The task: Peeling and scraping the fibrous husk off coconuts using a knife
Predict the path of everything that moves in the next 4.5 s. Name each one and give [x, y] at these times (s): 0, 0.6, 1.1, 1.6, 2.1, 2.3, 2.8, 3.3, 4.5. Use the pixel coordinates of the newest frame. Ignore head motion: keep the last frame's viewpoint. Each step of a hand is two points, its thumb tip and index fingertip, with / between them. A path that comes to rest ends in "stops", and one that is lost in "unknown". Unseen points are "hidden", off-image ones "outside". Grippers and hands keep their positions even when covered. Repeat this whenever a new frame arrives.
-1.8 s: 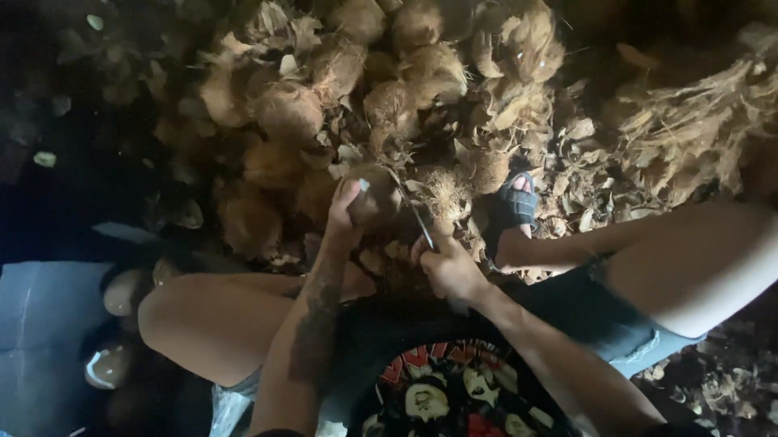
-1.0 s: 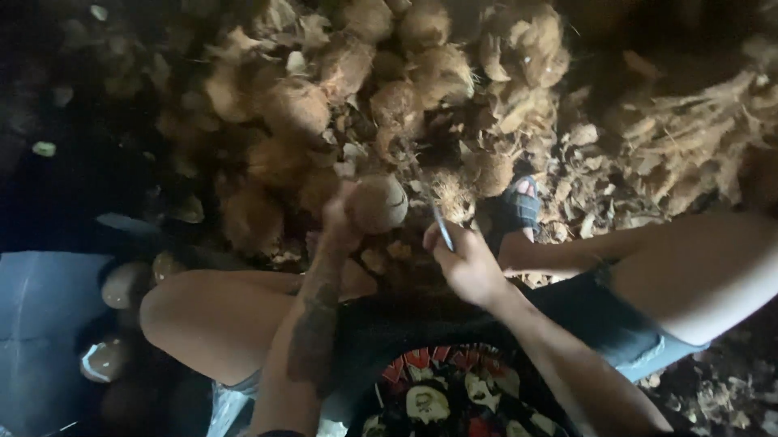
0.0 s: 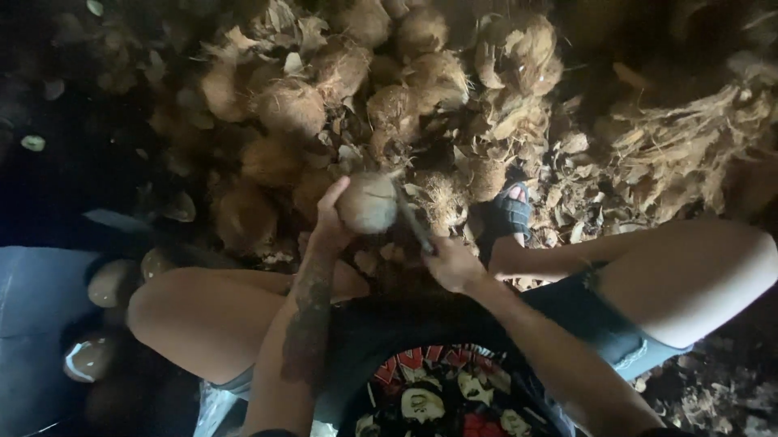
curved knife: [412, 218] [408, 221] [431, 211] [424, 223] [405, 234] [425, 222] [505, 263] [432, 212] [425, 215]
left hand: [338, 177]/[360, 178] [347, 172]/[364, 175] [359, 192]/[350, 179] [346, 178]/[359, 171] [344, 172]/[358, 175] [351, 182]/[361, 177] [345, 182]/[360, 177] [359, 182]/[374, 185] [340, 179]/[362, 183]
right hand: [428, 265]/[429, 265] [427, 263]/[422, 257] [421, 246]/[405, 236] [425, 254]/[431, 252] [421, 267]/[422, 252] [425, 250]/[431, 253] [458, 285]/[439, 269] [440, 256]/[421, 252] [425, 247]/[428, 252]

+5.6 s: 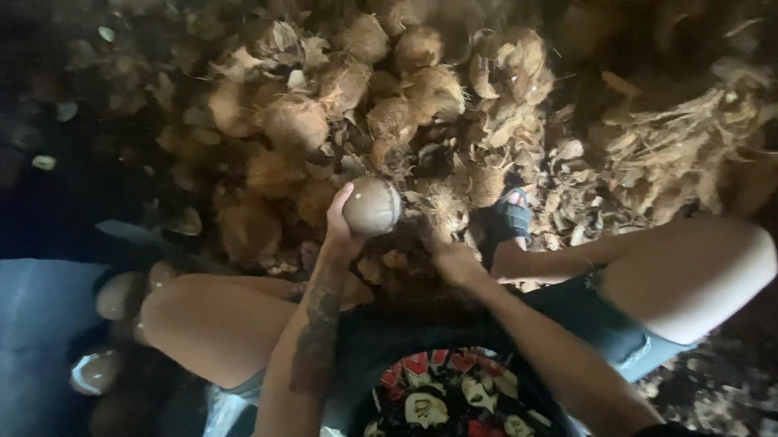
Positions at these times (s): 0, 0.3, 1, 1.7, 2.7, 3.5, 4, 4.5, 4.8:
curved knife: [432, 231] [441, 215] [418, 223] [411, 220] [431, 210] [415, 215] [418, 243] [453, 249] [411, 231]
left hand: [354, 178]/[359, 179] [357, 174]/[367, 182] [339, 183]/[356, 176] [369, 212]/[363, 175] [343, 185]/[356, 187] [332, 190]/[350, 183] [339, 180]/[347, 184] [353, 183]/[362, 186] [360, 181]/[365, 185]
right hand: [438, 261]/[443, 258] [450, 255]/[433, 251] [425, 267]/[403, 266] [427, 273]/[418, 273] [440, 254]/[425, 254] [405, 265]/[392, 258] [434, 275]/[421, 263] [447, 267]/[426, 259] [426, 267]/[420, 268]

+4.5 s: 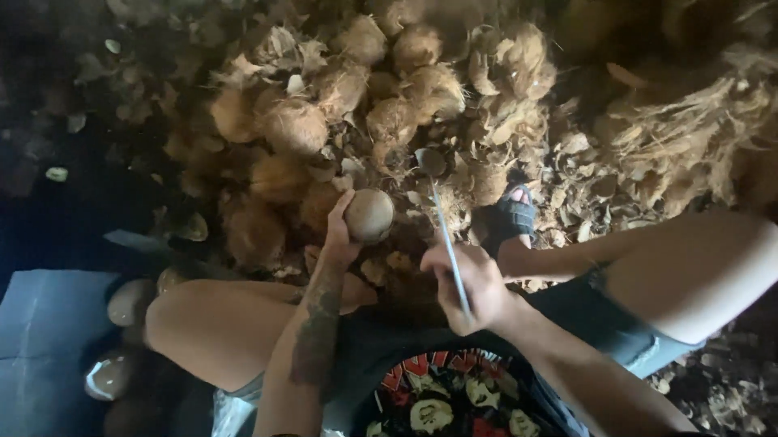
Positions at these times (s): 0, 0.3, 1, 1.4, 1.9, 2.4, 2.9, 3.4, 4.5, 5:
smooth dehusked coconut: [368, 216] [369, 223] [358, 207] [370, 209] [360, 204] [373, 205] [368, 209] [368, 210] [375, 216] [385, 211]
curved knife: [450, 255] [409, 237] [423, 247] [433, 216] [437, 219] [429, 228] [420, 230] [399, 234] [442, 153] [434, 158]
left hand: [352, 190]/[361, 192] [358, 188]/[364, 192] [350, 195]/[351, 187] [349, 193]/[357, 189] [335, 187]/[350, 180] [367, 203]/[367, 186] [337, 184]/[354, 183] [339, 179]/[358, 186] [355, 188]/[362, 194] [358, 187]/[376, 192]
right hand: [443, 273]/[423, 266] [425, 273]/[420, 273] [418, 283]/[410, 269] [434, 256]/[420, 250] [432, 254]/[431, 256] [426, 261]/[425, 259] [422, 267]/[424, 253] [426, 272]/[424, 246] [439, 189]/[448, 175] [392, 201]/[394, 185]

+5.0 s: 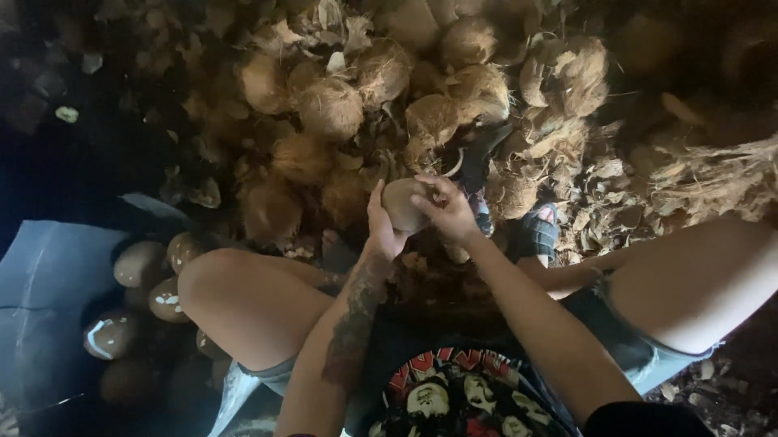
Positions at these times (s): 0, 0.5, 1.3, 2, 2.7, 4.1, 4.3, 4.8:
smooth dehusked coconut: [405, 204] [416, 200] [420, 192] [66, 247] [95, 352] hidden hidden hidden
left hand: [380, 176]/[396, 183] [389, 171]/[402, 172] [397, 169]/[415, 157] [18, 400]/[46, 360] outside [148, 150]/[123, 140] [327, 142]/[316, 129] [437, 165]/[414, 124]
right hand: [414, 195]/[418, 179] [436, 177]/[430, 170] [427, 159]/[429, 159] [84, 263]/[12, 224] [135, 356]/[70, 364] [420, 58]/[415, 61] [514, 122]/[509, 123] [468, 232]/[485, 209]

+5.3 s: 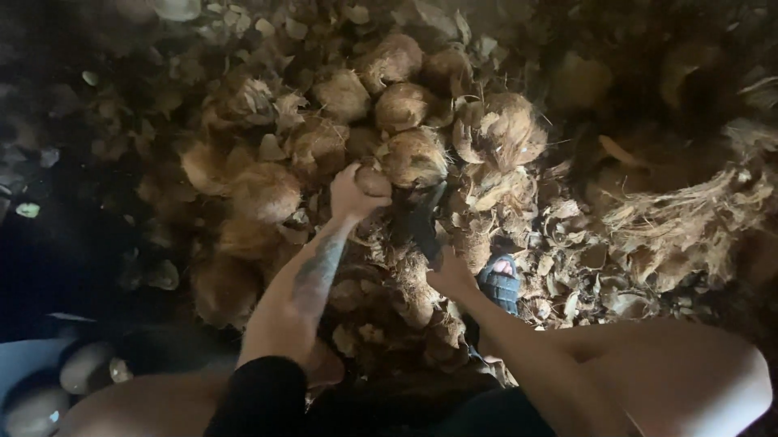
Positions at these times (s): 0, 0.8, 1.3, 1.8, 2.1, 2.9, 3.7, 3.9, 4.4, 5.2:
curved knife: [425, 225] [419, 263] [384, 320] [387, 323] outside [431, 238] [410, 312] stops
fibrous brown coconut: [371, 186] [345, 279] [344, 272] [342, 275] [336, 279] [351, 288] [405, 293] [393, 305] [380, 304] [370, 281]
tuft of husk fibers: hidden hidden hidden hidden hidden hidden hidden hidden [403, 356] [538, 301]
left hand: [392, 196]/[360, 166] [323, 265]/[342, 247] [329, 253]/[336, 240] [317, 259]/[339, 253] [317, 257]/[333, 249] [322, 263]/[345, 266] [398, 241]/[407, 246] [406, 249]/[413, 250] [395, 287]/[414, 254] [351, 256]/[374, 251]
right hand: [429, 273]/[440, 253] [392, 288]/[407, 279] [407, 346]/[419, 367] [405, 348]/[415, 368] [416, 419]/[418, 420] [433, 267]/[446, 256] [431, 248]/[413, 277] [431, 260]/[415, 303] [513, 274]/[463, 329] [588, 255]/[534, 243]

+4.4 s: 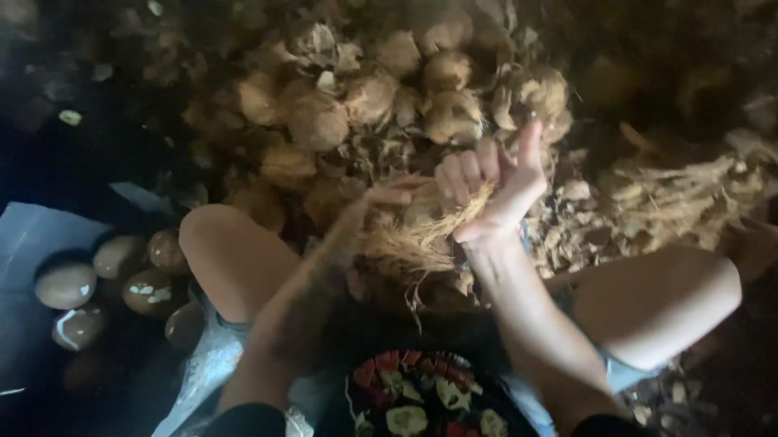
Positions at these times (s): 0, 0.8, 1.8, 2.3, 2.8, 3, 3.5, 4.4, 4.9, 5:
fibrous brown coconut: [407, 231] [401, 208] [433, 236] [444, 214] [412, 225] [408, 197] [409, 185] [405, 204] [395, 201] [397, 197]
tuft of husk fibers: [452, 216] [560, 190] hidden hidden hidden hidden hidden hidden hidden hidden
strip of husk fibers: hidden hidden [472, 185] [533, 156] hidden hidden hidden hidden hidden hidden
left hand: [425, 210]/[440, 192] [389, 181]/[407, 183] [437, 224]/[445, 200] [439, 214]/[449, 181] [414, 217]/[440, 189] [394, 178]/[412, 172] [398, 166]/[412, 158] [394, 185]/[411, 168] [377, 188]/[396, 170] [383, 186]/[403, 166]
right hand: [550, 139]/[506, 187] [604, 140]/[559, 143] [491, 126]/[475, 165] [603, 114]/[586, 118] [634, 85]/[630, 96] [515, 146]/[524, 131] [494, 171]/[489, 153] [477, 161]/[484, 158] [415, 182]/[421, 183] [432, 176]/[436, 178]

